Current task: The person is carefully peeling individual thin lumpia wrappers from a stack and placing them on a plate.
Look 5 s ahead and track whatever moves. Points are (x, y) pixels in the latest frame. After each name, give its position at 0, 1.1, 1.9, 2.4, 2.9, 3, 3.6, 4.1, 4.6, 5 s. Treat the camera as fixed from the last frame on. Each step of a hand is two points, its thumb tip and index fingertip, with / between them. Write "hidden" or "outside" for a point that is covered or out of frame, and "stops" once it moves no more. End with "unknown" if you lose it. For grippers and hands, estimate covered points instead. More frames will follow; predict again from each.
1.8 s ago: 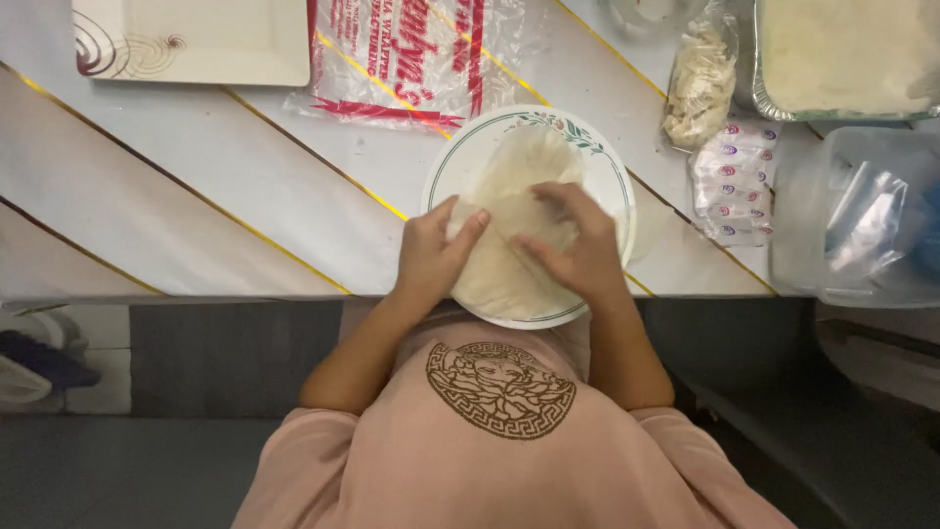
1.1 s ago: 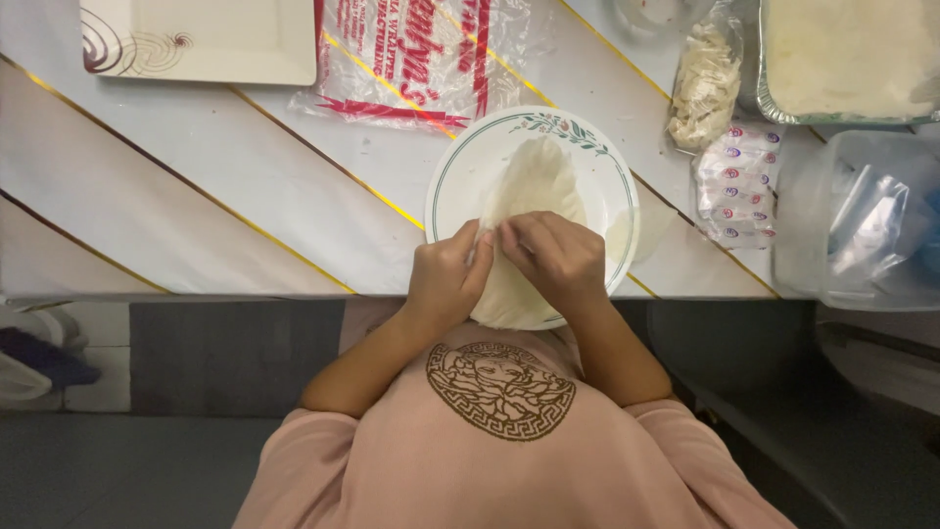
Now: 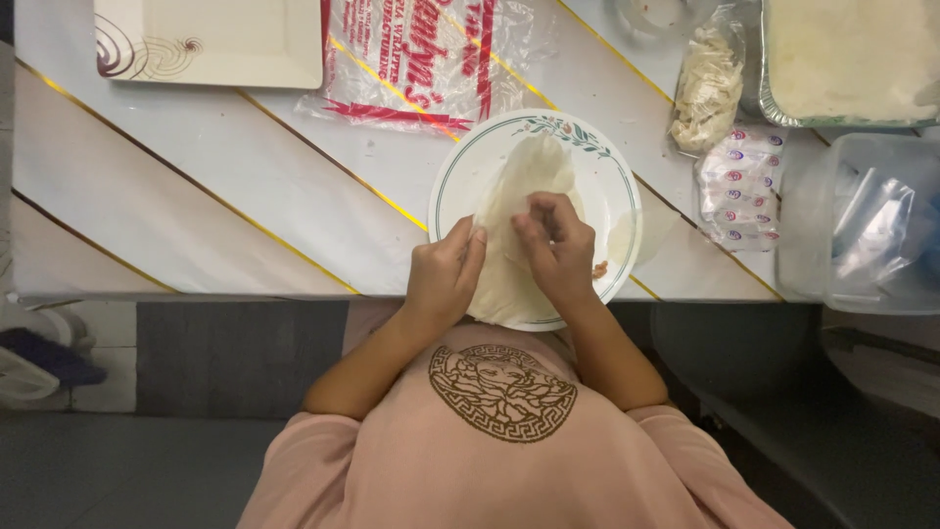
stack of round lumpia wrappers: (517, 232) (513, 231) (504, 223) (508, 218) (501, 221) (502, 220) (496, 214) (507, 221) stops
thin translucent lumpia wrapper: (536, 206) (541, 202) (542, 194) (543, 193) (550, 196) (552, 195) (547, 191) (553, 196) stops
left hand: (477, 233)/(488, 226) (478, 219)/(472, 247) (462, 216)/(454, 249) (493, 235)/(478, 208) (480, 230)/(475, 207) (480, 229)/(474, 212) (474, 226)/(467, 204) (496, 232)/(487, 213) (495, 235)/(487, 211) (495, 238)/(485, 204)
right hand: (524, 210)/(526, 208) (529, 211)/(533, 225) (540, 201)/(550, 211) (523, 197)/(531, 208) (553, 188)/(557, 187) (552, 187)/(558, 187) (559, 200)/(557, 186) (539, 195)/(552, 200) (526, 206)/(540, 210) (515, 202)/(536, 208)

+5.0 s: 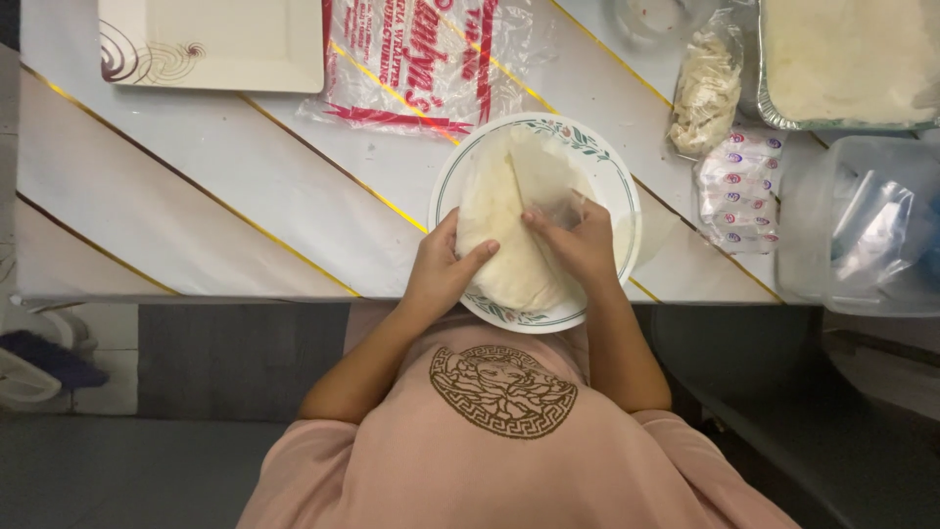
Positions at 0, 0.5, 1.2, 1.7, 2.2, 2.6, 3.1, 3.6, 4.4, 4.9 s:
stack of round lumpia wrappers: (515, 225) (515, 225) (531, 228) (535, 225) (531, 227) (528, 226) (526, 227) (516, 240) (521, 240) (532, 225)
thin translucent lumpia wrapper: (554, 201) (551, 202) (558, 214) (558, 214) (558, 214) (555, 212) (549, 210) (541, 221) (543, 222) (547, 201)
left hand: (497, 240)/(487, 208) (495, 243)/(486, 208) (492, 248)/(483, 211) (494, 247)/(486, 209) (495, 246)/(482, 202) (495, 245)/(483, 200) (497, 248)/(485, 204) (497, 230)/(457, 187) (500, 240)/(468, 186) (515, 252)/(496, 238)
right hand: (517, 205)/(537, 211) (519, 212)/(539, 223) (624, 258)/(625, 224) (738, 316)/(834, 220) (562, 244)/(570, 194) (526, 244)/(534, 182) (520, 229)/(546, 175) (524, 239)/(539, 231) (530, 222)/(549, 236) (526, 215)/(553, 223)

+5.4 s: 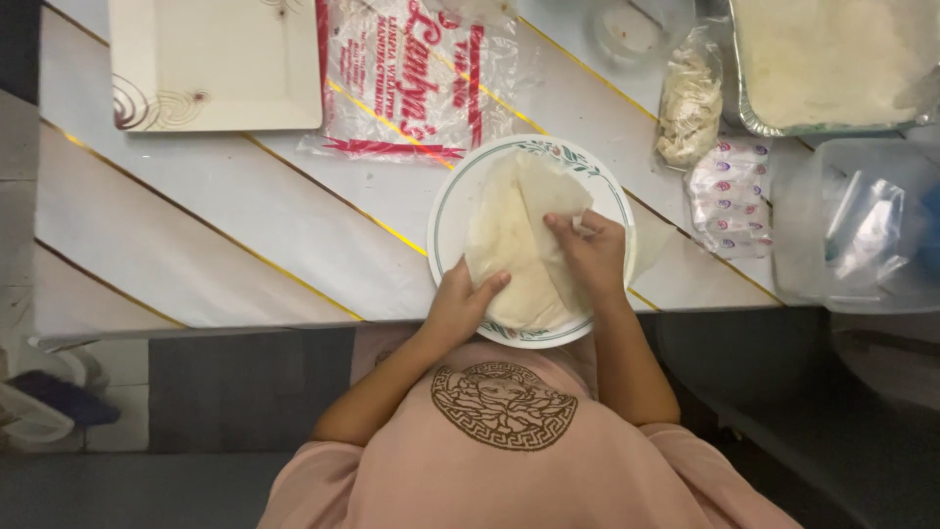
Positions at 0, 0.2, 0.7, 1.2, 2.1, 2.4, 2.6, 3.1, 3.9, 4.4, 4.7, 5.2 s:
stack of round lumpia wrappers: (526, 247) (526, 246) (520, 243) (509, 249) (474, 231) (471, 223) (509, 213) (530, 240) stops
thin translucent lumpia wrapper: (554, 223) (563, 221) (566, 217) (565, 225) (639, 195) (700, 170) (718, 160) (500, 307) (559, 233) (857, 47) stops
left hand: (510, 264)/(495, 261) (513, 261)/(500, 258) (502, 267)/(495, 258) (501, 268)/(494, 255) (447, 266)/(438, 240) (454, 251)/(432, 219) (476, 240)/(414, 202) (470, 250)/(545, 230) (469, 253)/(450, 189) (447, 245)/(427, 183) (463, 248)/(448, 190) (452, 259)/(438, 199)
right hand: (543, 214)/(554, 227) (557, 209)/(565, 218) (570, 202)/(575, 208) (556, 193)/(577, 217) (677, 168)/(676, 177) (772, 157)/(771, 162) (725, 193)/(747, 164) (577, 270)/(581, 212) (647, 189)/(624, 161) (752, 161)/(815, 118) (503, 331)/(497, 260) (477, 317)/(490, 256)

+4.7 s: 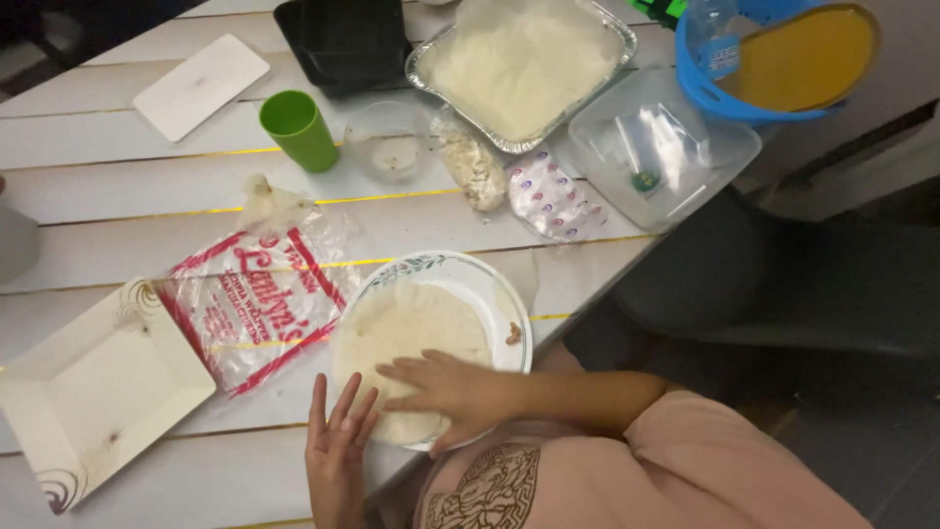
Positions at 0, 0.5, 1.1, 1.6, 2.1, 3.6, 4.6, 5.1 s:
stack of round lumpia wrappers: (410, 361) (410, 361) (416, 356) (397, 324) (380, 338) (378, 342) (388, 343) (406, 341)
left hand: (347, 418)/(318, 377) (350, 428)/(319, 387) (343, 432)/(315, 395) (334, 432)/(307, 400) (331, 405)/(354, 367) (380, 394)/(377, 372) (393, 395)/(368, 374) (395, 386)/(397, 388)
right hand: (432, 451)/(383, 404) (420, 448)/(397, 392) (446, 393)/(422, 380) (435, 358)/(425, 350) (415, 329)/(400, 293) (383, 389)/(385, 393) (387, 383)/(389, 381) (398, 374)/(406, 381)

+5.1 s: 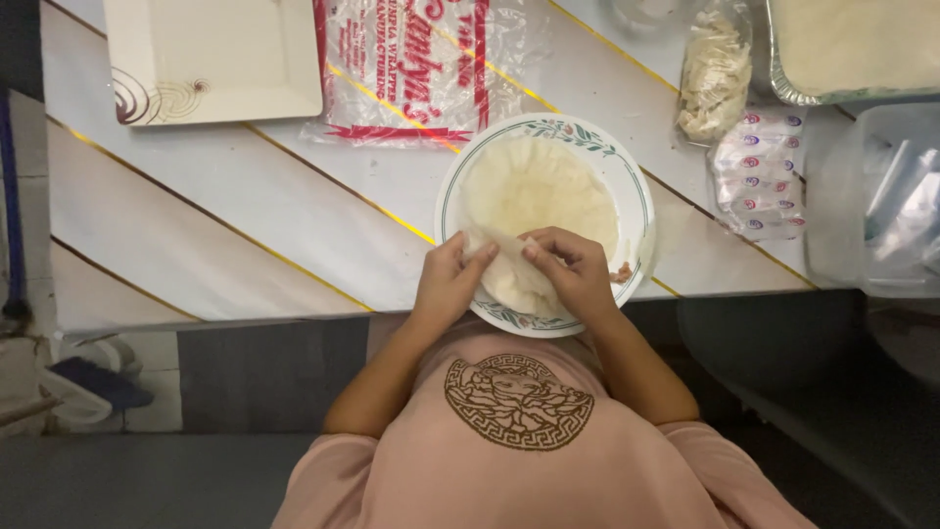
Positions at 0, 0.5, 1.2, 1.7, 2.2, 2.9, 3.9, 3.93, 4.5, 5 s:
left hand: (494, 249)/(488, 250) (485, 252)/(489, 259) (495, 257)/(493, 258) (509, 267)/(500, 251) (502, 256)/(497, 244) (507, 265)/(499, 253) (498, 245)/(492, 230) (499, 244)/(493, 232) (492, 242)/(478, 214) (485, 246)/(472, 208)
right hand: (525, 246)/(526, 259) (505, 279)/(508, 259) (500, 286)/(505, 257) (517, 269)/(521, 267) (524, 260)/(529, 268) (515, 250)/(514, 255) (526, 239)/(530, 247) (530, 236)/(534, 244) (512, 255)/(510, 253) (523, 239)/(524, 242)

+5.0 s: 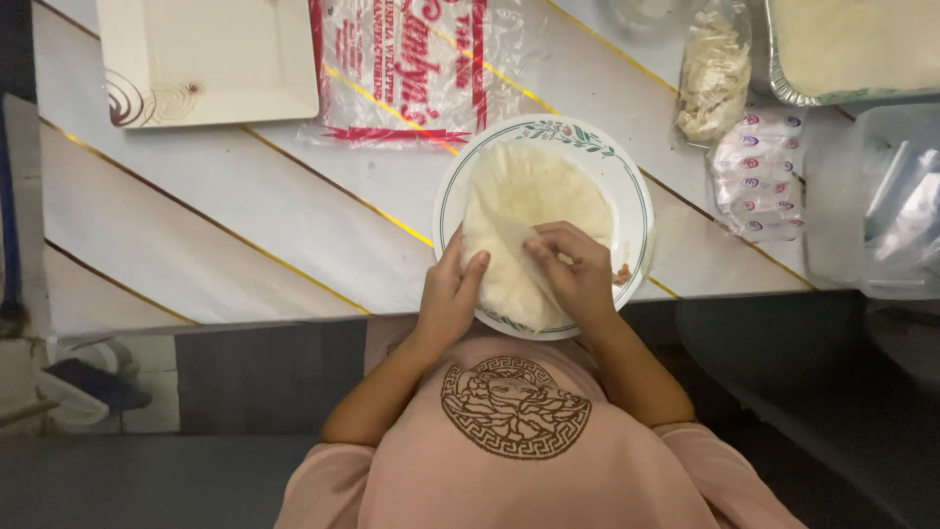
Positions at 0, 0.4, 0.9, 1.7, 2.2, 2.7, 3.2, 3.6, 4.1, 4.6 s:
stack of round lumpia wrappers: (535, 234) (535, 247) (528, 232) (526, 247) (513, 239) (520, 222) (512, 232) (515, 193) (523, 209) (532, 214)
thin translucent lumpia wrapper: (539, 222) (540, 234) (539, 218) (536, 231) (532, 222) (539, 205) (535, 205) (537, 185) (560, 205) (564, 207)
left hand: (484, 252)/(471, 214) (486, 249)/(488, 241) (489, 245)/(499, 251) (493, 241)/(502, 268) (474, 242)/(487, 255) (514, 251)/(514, 267) (500, 259)/(488, 270) (509, 260)/(514, 288) (500, 264)/(506, 290) (529, 268)/(505, 307)
right hand: (522, 245)/(523, 248) (509, 274)/(512, 260) (542, 231)/(541, 242) (545, 235)/(543, 247) (554, 233)/(550, 230) (560, 219)/(567, 249) (556, 198)/(565, 231) (525, 244)/(549, 201) (591, 202)/(586, 225) (528, 261)/(567, 199)

